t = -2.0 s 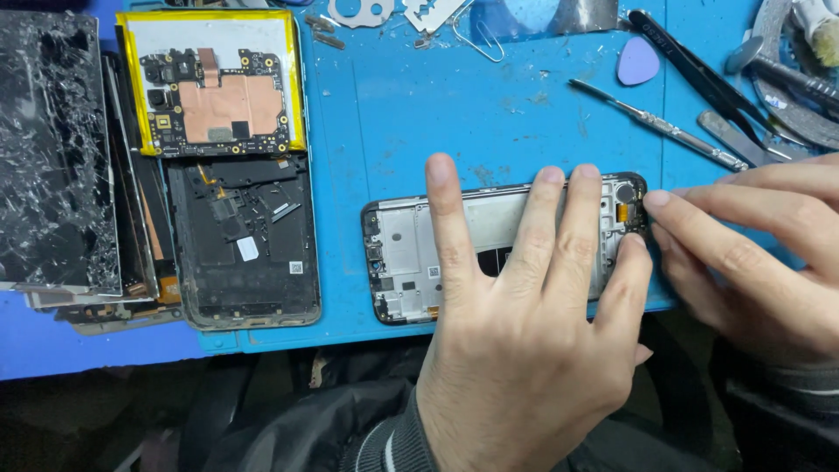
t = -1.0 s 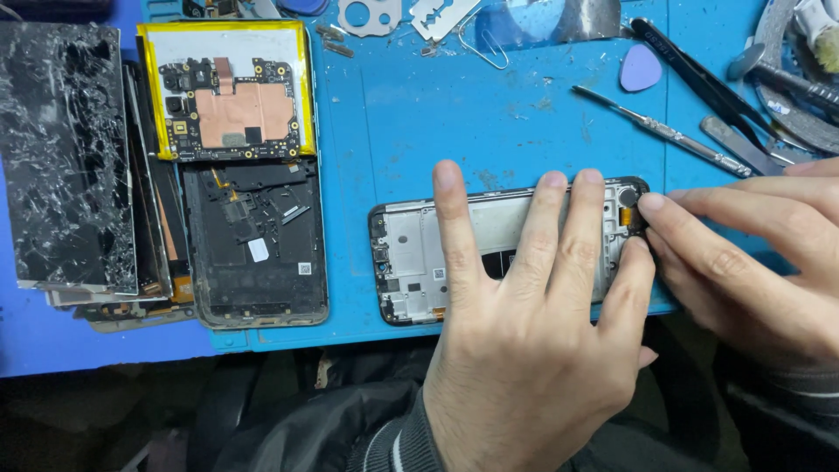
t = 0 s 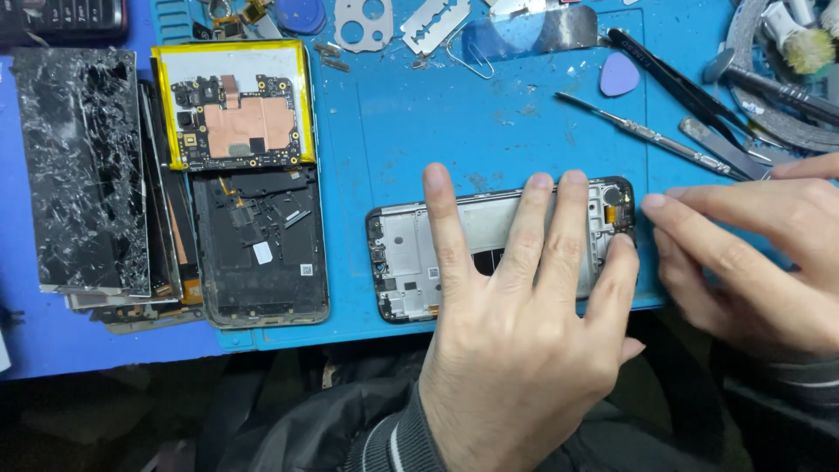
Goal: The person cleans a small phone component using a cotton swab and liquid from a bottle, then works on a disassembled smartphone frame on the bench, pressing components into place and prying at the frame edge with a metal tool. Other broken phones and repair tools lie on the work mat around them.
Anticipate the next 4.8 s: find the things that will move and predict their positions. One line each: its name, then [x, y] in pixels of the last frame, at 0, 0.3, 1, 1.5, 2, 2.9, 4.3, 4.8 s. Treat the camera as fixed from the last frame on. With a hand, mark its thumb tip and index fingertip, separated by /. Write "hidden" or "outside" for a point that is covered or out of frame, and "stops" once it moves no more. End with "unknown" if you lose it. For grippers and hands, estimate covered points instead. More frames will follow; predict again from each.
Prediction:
left hand: [631, 336]/[619, 235] [633, 334]/[616, 235] [639, 327]/[617, 236] [636, 324]/[617, 236] [637, 326]/[618, 236] [639, 329]/[619, 235] [645, 352]/[647, 244] [656, 361]/[670, 243]
right hand: [674, 235]/[648, 206] [665, 233]/[640, 207] [661, 238]/[638, 215] [664, 246]/[636, 214] [661, 244]/[635, 217] [653, 247]/[631, 220] [682, 241]/[656, 211] [679, 250]/[661, 202]

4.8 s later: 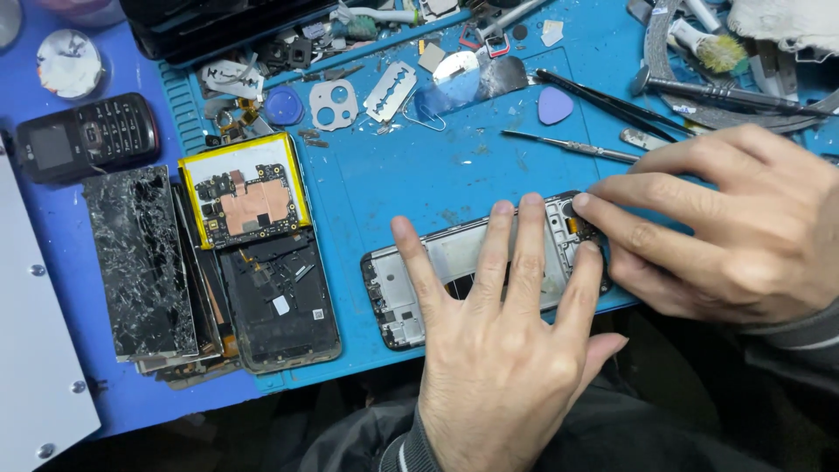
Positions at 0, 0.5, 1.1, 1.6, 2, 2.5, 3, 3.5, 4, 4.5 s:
flat silver metal scalpel: [650, 142] [650, 142] [650, 142] [650, 142] [650, 142] [650, 142] [650, 142] [650, 142] [712, 165] [714, 167]
left hand: [618, 352]/[593, 244] [617, 361]/[593, 254] [601, 286]/[598, 234] [621, 311]/[617, 216] [628, 317]/[630, 222] [622, 312]/[632, 217] [614, 301]/[632, 223] [611, 306]/[625, 226] [608, 298]/[627, 236] [606, 298]/[626, 242]
right hand: [621, 244]/[591, 205] [627, 261]/[577, 210] [609, 216]/[562, 183] [644, 209]/[589, 168] [679, 229]/[631, 203] [667, 222]/[620, 194] [690, 266]/[628, 260] [727, 280]/[708, 254] [748, 193]/[735, 170] [740, 205]/[747, 183]

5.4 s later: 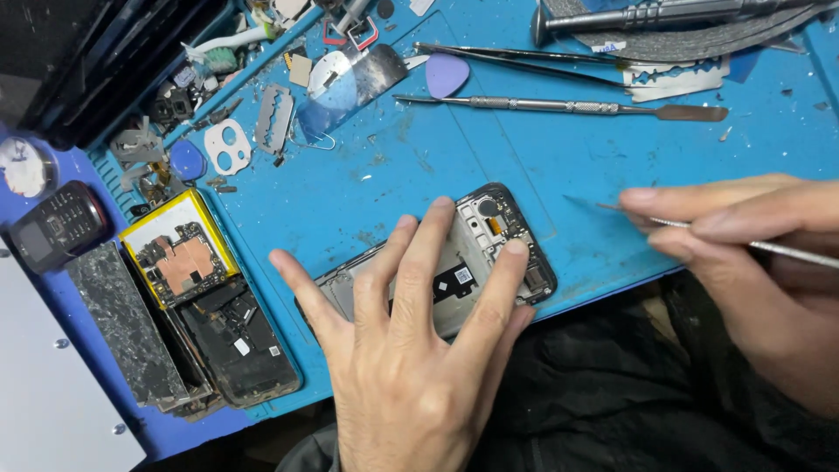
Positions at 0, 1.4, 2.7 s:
flat silver metal scalpel: [734, 237] [743, 168] [633, 177]
right hand: [673, 239]/[684, 214] [634, 192]/[701, 140] [670, 167]/[668, 153]

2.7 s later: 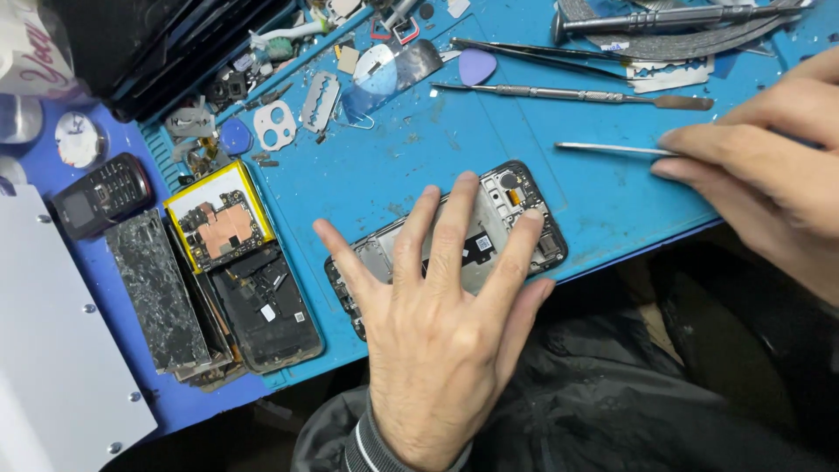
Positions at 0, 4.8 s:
flat silver metal scalpel: [649, 152] [646, 16]
left hand: [551, 284]/[540, 213] [466, 337]/[470, 346]
right hand: [676, 160]/[674, 146] [763, 16]/outside

